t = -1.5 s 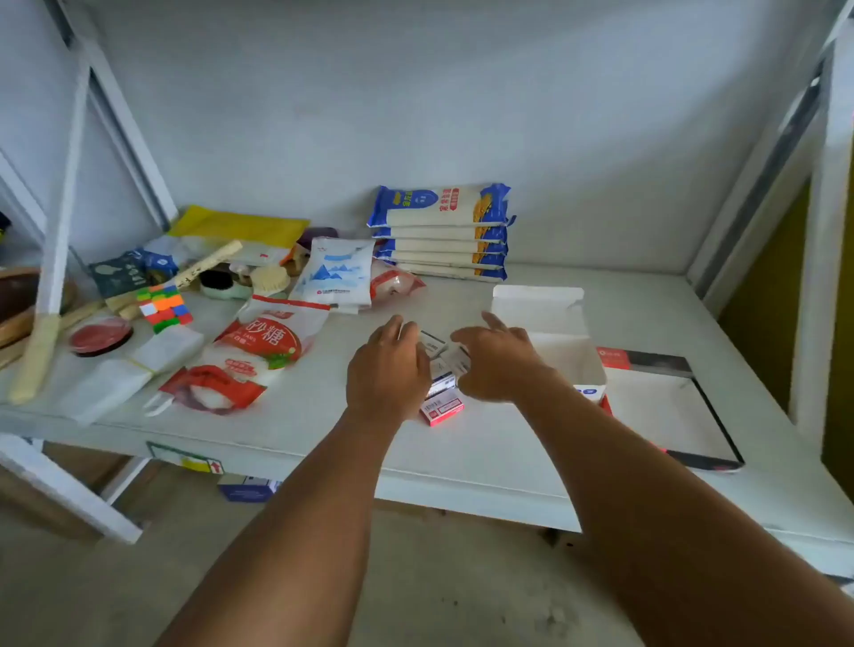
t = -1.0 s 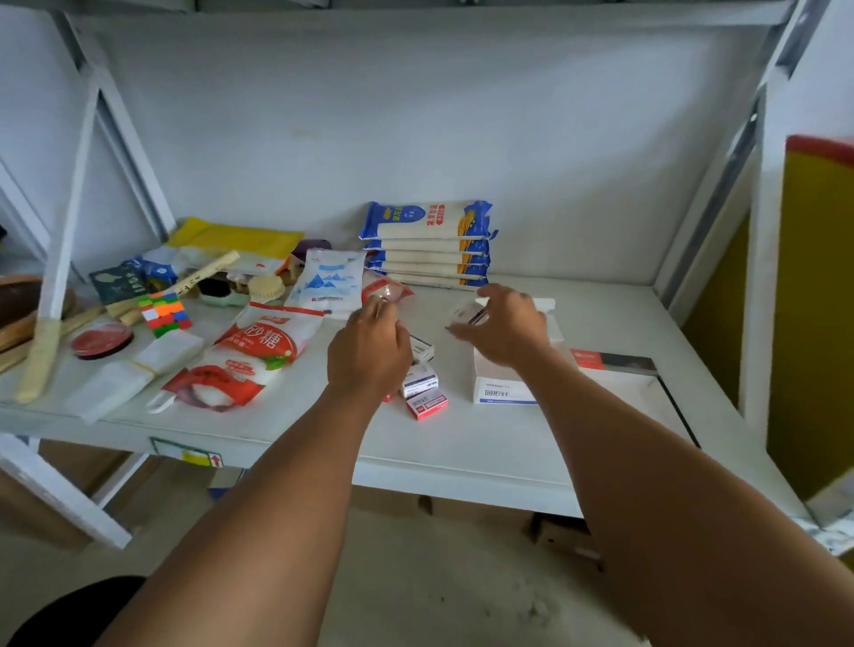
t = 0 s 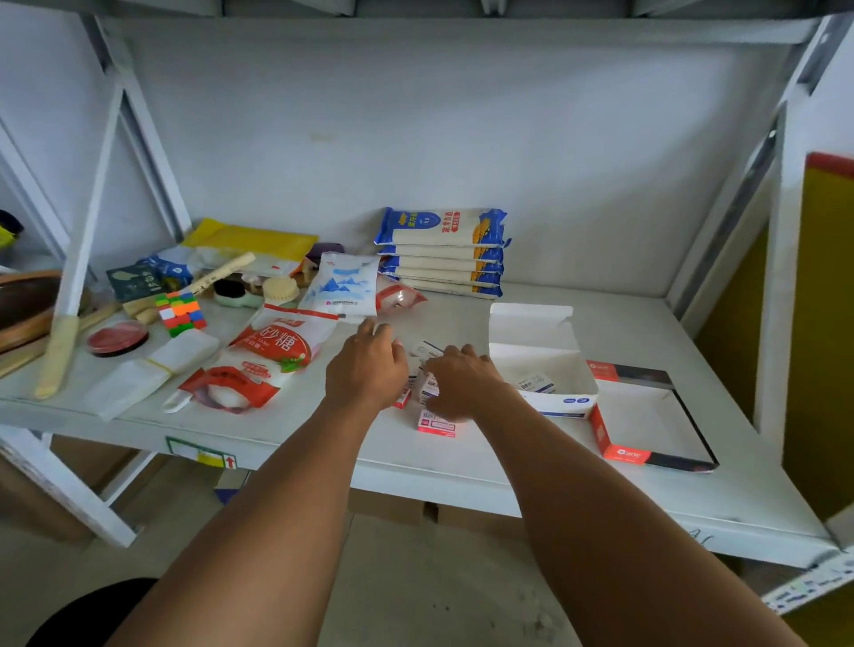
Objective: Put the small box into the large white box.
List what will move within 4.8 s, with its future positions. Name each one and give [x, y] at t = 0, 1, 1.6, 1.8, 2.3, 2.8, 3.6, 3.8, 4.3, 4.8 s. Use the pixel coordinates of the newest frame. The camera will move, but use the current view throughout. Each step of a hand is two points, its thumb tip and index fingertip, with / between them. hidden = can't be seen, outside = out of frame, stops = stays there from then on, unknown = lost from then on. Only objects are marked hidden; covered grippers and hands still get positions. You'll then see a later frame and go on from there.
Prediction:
small white box: [430, 387] [506, 371] stops
small white box: [424, 354] [424, 354] [423, 352] [424, 354] [541, 316] [547, 334] [560, 370] stops
small white box: hidden hidden [407, 381] [407, 381] hidden hidden [418, 355] [480, 324] [524, 350] [570, 377]
left hand: [399, 340]/[385, 327] [410, 334]/[400, 332] [387, 335]/[375, 323] [392, 335]/[381, 323] [424, 320]/[418, 304] [407, 327]/[396, 318] [374, 340]/[361, 331] [398, 332]/[386, 324] [428, 328]/[419, 321] [419, 352]/[409, 347]
right hand: [424, 399]/[427, 367] [518, 318]/[525, 349] [422, 369]/[436, 340] [424, 368]/[438, 347] [531, 314]/[547, 303] [521, 326]/[534, 323] [421, 355]/[428, 337] [477, 329]/[492, 312] [528, 343]/[549, 330] [425, 411]/[436, 384]

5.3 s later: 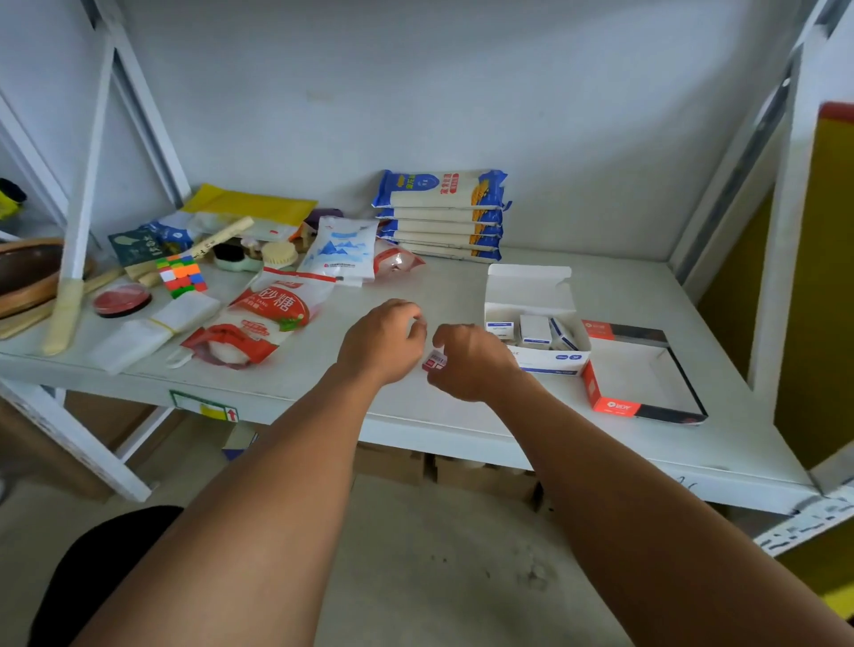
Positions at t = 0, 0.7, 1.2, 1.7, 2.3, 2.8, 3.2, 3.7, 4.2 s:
small red box: [435, 359] [551, 360] [550, 364] [548, 369] [548, 369] [548, 369] [548, 369] [545, 368] hidden
small red box: [327, 369] [327, 369] [324, 366] [321, 363] [455, 311] [562, 357] [557, 382] stops
left hand: [419, 324]/[416, 320] [426, 331]/[425, 341] [391, 326]/[388, 338] [297, 340]/[297, 348] [401, 318]/[400, 325] [496, 323]/[493, 328] [467, 321]/[465, 329] [438, 324]/[437, 332] [414, 325]/[412, 332]
right hand: [427, 369]/[434, 344] [542, 340]/[554, 332] [448, 320]/[450, 311] [311, 374]/[325, 350] [454, 326]/[462, 300] [567, 354]/[576, 335] [592, 336]/[589, 350] [546, 364]/[563, 356] [530, 324]/[535, 337]

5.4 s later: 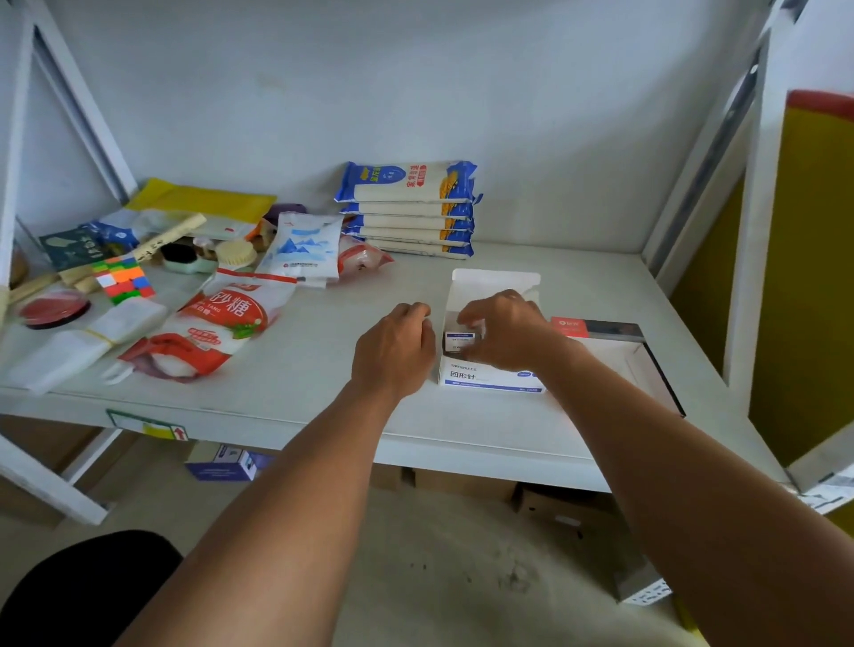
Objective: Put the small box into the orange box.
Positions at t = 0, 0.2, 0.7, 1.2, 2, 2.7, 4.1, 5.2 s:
large white box with lid: [491, 340] [491, 340] [491, 340] [500, 345] [500, 346] [504, 353] [490, 347] [480, 343]
left hand: [426, 317]/[424, 308] [426, 316]/[424, 308] [434, 314]/[432, 309] [432, 319]/[433, 317] [431, 317]/[433, 320] [443, 320]/[438, 314] [439, 333]/[445, 311] [433, 319]/[435, 316]
right hand: [455, 348]/[459, 317] [461, 338]/[461, 320] [465, 319]/[472, 308] [475, 323]/[500, 325] [456, 318]/[483, 324] [474, 349]/[497, 337] [465, 350]/[473, 328] [444, 351]/[448, 342]

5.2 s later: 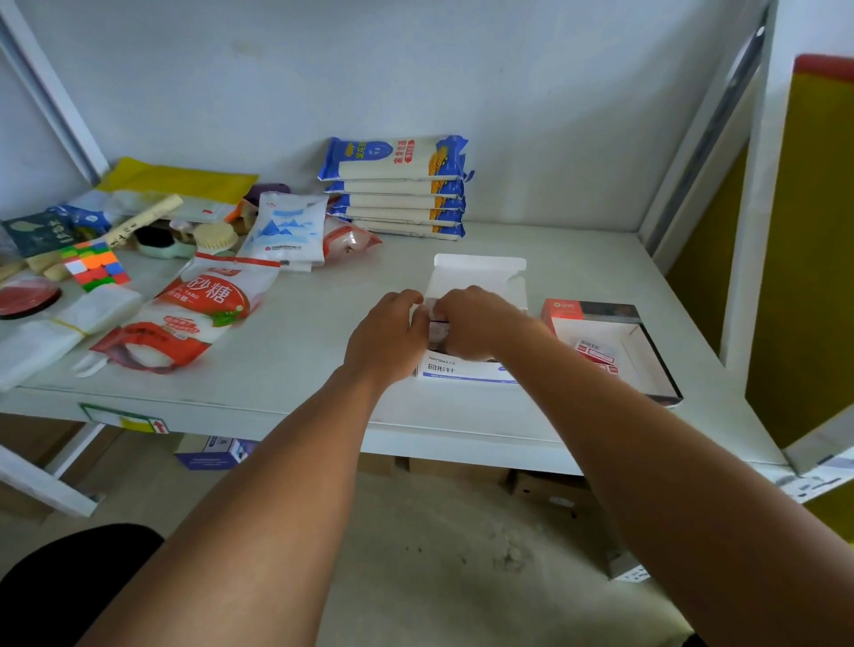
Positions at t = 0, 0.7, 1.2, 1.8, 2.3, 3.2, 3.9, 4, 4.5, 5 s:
small white box: [438, 327] [443, 327] [444, 336] [439, 339] [448, 344] stops
small white box: [489, 345] [489, 345] [489, 345] [488, 348] [487, 350] [488, 343] [446, 342] [444, 343] [449, 335] [449, 335]
left hand: [422, 302]/[424, 299] [411, 300]/[416, 299] [420, 305]/[418, 303] [424, 308]/[421, 315] [424, 310]/[418, 306] [423, 311]/[419, 315] [419, 310]/[417, 324] [418, 309]/[414, 330] [437, 310]/[431, 291] [424, 325]/[435, 293]
right hand: [434, 336]/[438, 326] [446, 302]/[472, 308] [444, 333]/[467, 313] [442, 340]/[467, 320] [466, 365]/[478, 340] [493, 364]/[499, 330] [455, 329]/[444, 329] [451, 329]/[441, 330] [483, 325]/[486, 325] [483, 359]/[494, 333]

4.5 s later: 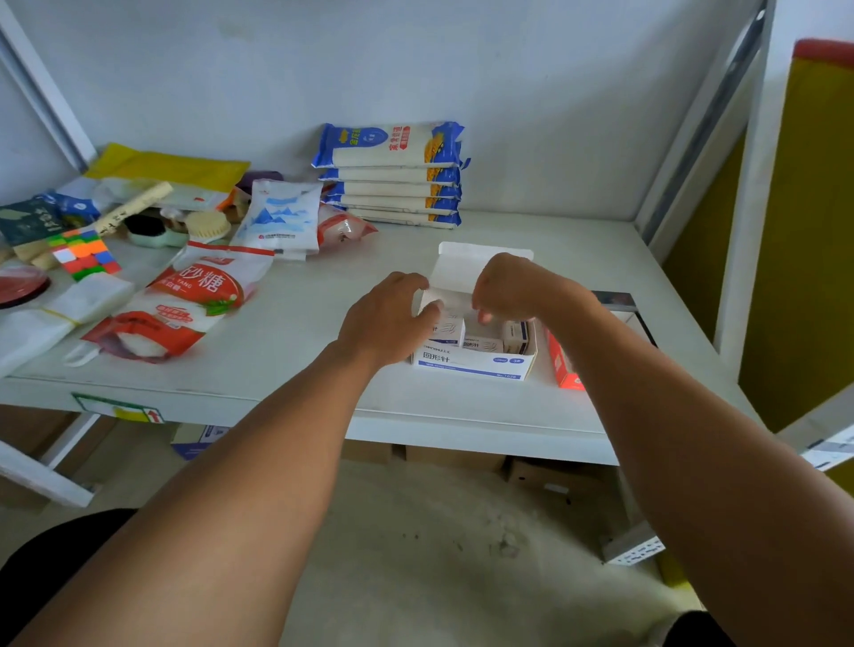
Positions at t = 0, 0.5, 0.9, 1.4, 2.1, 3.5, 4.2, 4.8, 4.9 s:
large white box with lid: [476, 324] [476, 327] [476, 322] [468, 317] stops
small white box: [482, 343] [474, 333] [487, 298] [467, 319] stops
small white box: [514, 337] [514, 337] [514, 337] hidden hidden hidden [485, 292] [480, 331] [477, 332]
left hand: [432, 298]/[427, 279] [420, 313]/[431, 280] [418, 310]/[430, 279] [418, 309]/[429, 278] [418, 294]/[414, 290] [413, 297]/[412, 299] [414, 292]/[413, 303] [412, 291]/[410, 307] [413, 291]/[410, 309]
right hand: [479, 312]/[482, 312] [479, 347]/[490, 320] [486, 310]/[487, 278] [483, 321]/[479, 296] [490, 314]/[486, 294] [496, 314]/[506, 299] [490, 278]/[484, 284] [485, 320]/[496, 318] [488, 320]/[498, 315]

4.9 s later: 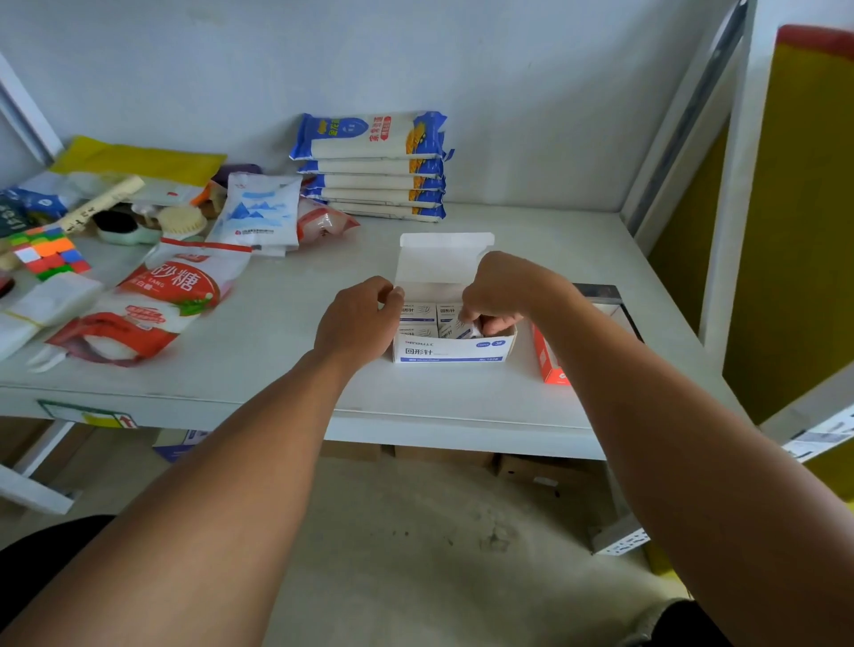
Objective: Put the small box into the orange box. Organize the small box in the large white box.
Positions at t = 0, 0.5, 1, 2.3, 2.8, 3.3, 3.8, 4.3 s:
small red box: hidden hidden [577, 337] [591, 332] [576, 322] [559, 310] [568, 326] [570, 320]
left hand: [395, 288]/[392, 306] [394, 289]/[396, 302] [434, 261]/[427, 262] [464, 276]/[459, 280] [463, 279]/[458, 284] [458, 278]/[454, 283] [463, 279]/[458, 282] [465, 280]/[460, 285]
right hand: [472, 316]/[481, 311] [480, 300]/[480, 300] [571, 315]/[575, 314] [608, 319]/[608, 319] [566, 368]/[561, 351] [567, 314]/[563, 295] [566, 341]/[586, 325] [561, 327]/[581, 311]

